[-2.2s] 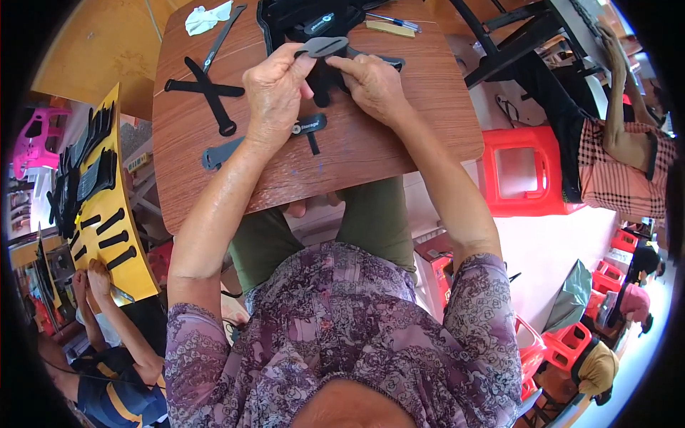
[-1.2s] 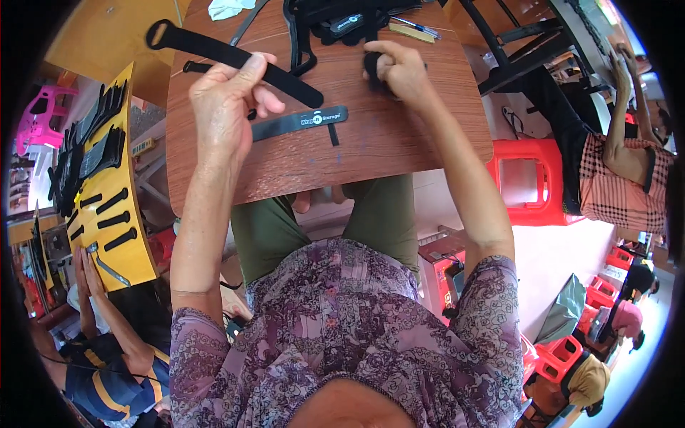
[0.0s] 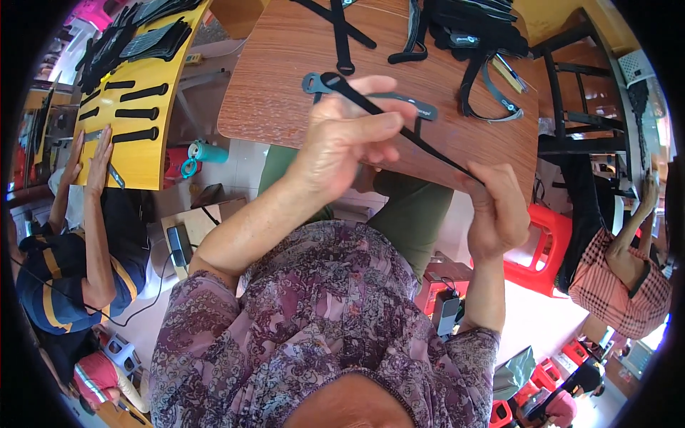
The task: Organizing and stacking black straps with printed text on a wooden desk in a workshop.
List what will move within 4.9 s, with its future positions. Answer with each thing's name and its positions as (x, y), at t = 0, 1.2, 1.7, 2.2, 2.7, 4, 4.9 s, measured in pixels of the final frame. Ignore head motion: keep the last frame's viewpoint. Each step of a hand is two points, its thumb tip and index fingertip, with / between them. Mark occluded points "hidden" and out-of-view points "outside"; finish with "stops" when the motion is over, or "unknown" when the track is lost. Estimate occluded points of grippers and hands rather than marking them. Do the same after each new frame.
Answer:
black strap with printed logo: (400, 127) (360, 120) (368, 106) stops
left hand: (395, 115)/(393, 92) (301, 112)/(300, 114) (307, 92)/(304, 95) (303, 91)/(303, 96) (296, 89)/(296, 94) (303, 89)/(302, 97) (303, 89)/(302, 96)
right hand: (469, 178)/(474, 163) (442, 134)/(434, 134) (445, 124)/(439, 130) (440, 121)/(436, 128) stops

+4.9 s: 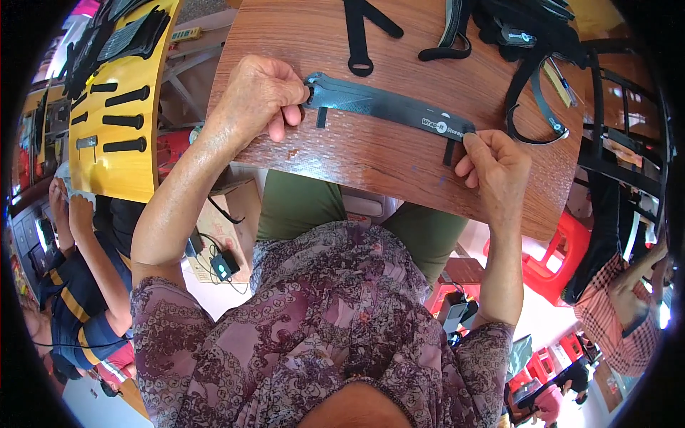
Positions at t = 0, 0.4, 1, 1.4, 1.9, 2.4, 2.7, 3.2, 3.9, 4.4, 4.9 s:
left hand: (305, 90)/(305, 99) (306, 90)/(305, 99) (297, 89)/(296, 98) (300, 88)/(297, 97) (300, 88)/(296, 95) (300, 88)/(296, 98) (298, 90)/(297, 98) (301, 89)/(296, 98) stops

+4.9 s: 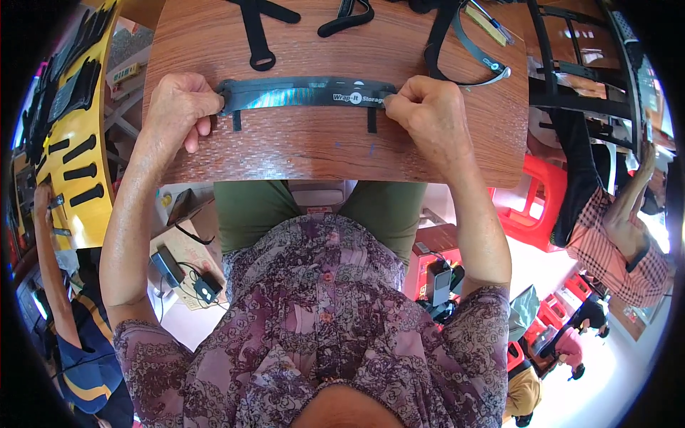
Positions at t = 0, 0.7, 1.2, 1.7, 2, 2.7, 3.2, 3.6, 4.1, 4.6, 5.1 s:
black strap with printed logo: (306, 97) (274, 99) (287, 97) (262, 99) (330, 83) (294, 81) (294, 83) (248, 99) (260, 100) (304, 99) (305, 99)
left hand: (218, 101)/(209, 110) (376, 106)/(368, 88) (374, 102)/(372, 92) (357, 84)/(353, 82) (323, 60)/(324, 58) (237, 38)/(238, 61) (245, 35)/(258, 51) (355, 104)/(351, 99) (362, 118)/(361, 104) (265, 90)/(257, 70) (263, 91)/(257, 68)
right hand: (394, 103)/(402, 109) (393, 104)/(398, 111) (396, 103)/(393, 99) (376, 94)/(389, 90) (380, 95)/(392, 93) (381, 94)/(391, 93) (379, 94)/(390, 93) (381, 98)/(393, 96) (360, 100)/(371, 108) (379, 100)/(379, 108) (390, 101)/(389, 109)

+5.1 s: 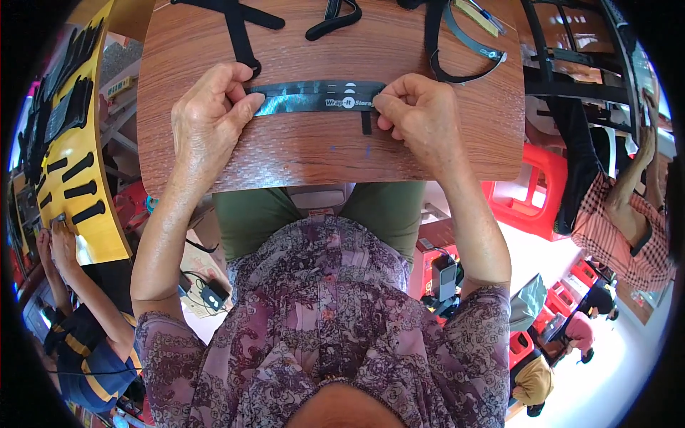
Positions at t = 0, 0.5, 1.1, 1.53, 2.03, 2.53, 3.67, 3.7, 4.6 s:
black strap with printed logo: (471, 78) (471, 78) (471, 78) (471, 78) (471, 78) (471, 78) (515, 82) (515, 81) (498, 69)
left hand: (256, 99)/(247, 76) (224, 101)/(215, 78) (205, 125)/(209, 105) (203, 125)/(208, 107) (223, 139)/(214, 105) (257, 168)/(246, 103) (431, 35)/(453, 25) (431, 39)/(453, 28) (426, 42)/(441, 33)
right hand: (383, 100)/(383, 108) (385, 99)/(386, 105) (395, 99)/(392, 105) (394, 99)/(394, 105) (386, 126)/(399, 108) (308, 175)/(319, 95) (457, 94)/(458, 86) (456, 93)/(457, 86) (470, 75)/(472, 83)

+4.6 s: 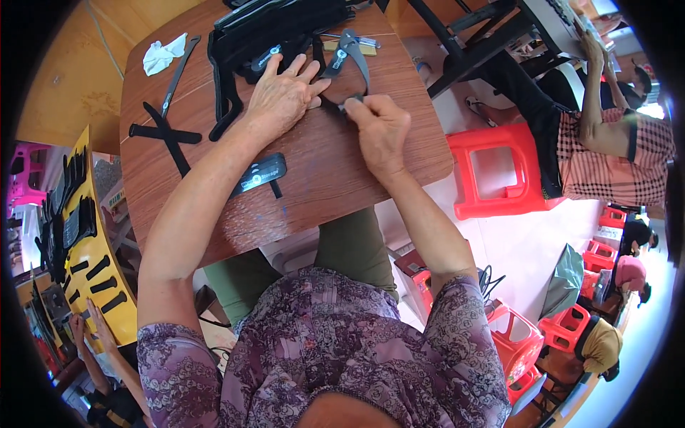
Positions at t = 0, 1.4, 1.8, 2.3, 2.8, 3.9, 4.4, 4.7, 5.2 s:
black strap with printed logo: (363, 86) (370, 87) (410, 93) (509, 119) (397, 178) (228, 218) (224, 205) stops
left hand: (313, 94)/(324, 79) (339, 84)/(335, 72) (330, 73)/(326, 77) (334, 83)/(332, 68) (412, 197)/(420, 179) (183, 237)/(187, 237) (180, 225)/(183, 226) (183, 229)/(185, 231) (182, 226)/(185, 231)
right hand: (351, 104)/(358, 110) (385, 103)/(385, 110) (455, 100)/(456, 104) (524, 114)/(518, 116) (468, 142)/(463, 139) (292, 188)/(292, 182) (289, 174)/(286, 168) stops

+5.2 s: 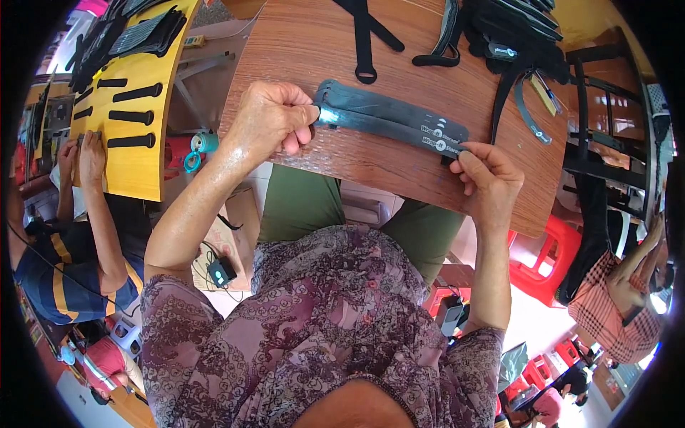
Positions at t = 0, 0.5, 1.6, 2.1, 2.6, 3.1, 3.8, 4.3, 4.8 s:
left hand: (315, 111)/(313, 119) (316, 103)/(313, 112) (317, 102)/(315, 109) (315, 102)/(313, 110) (316, 100)/(315, 111) (308, 97)/(306, 107) stops

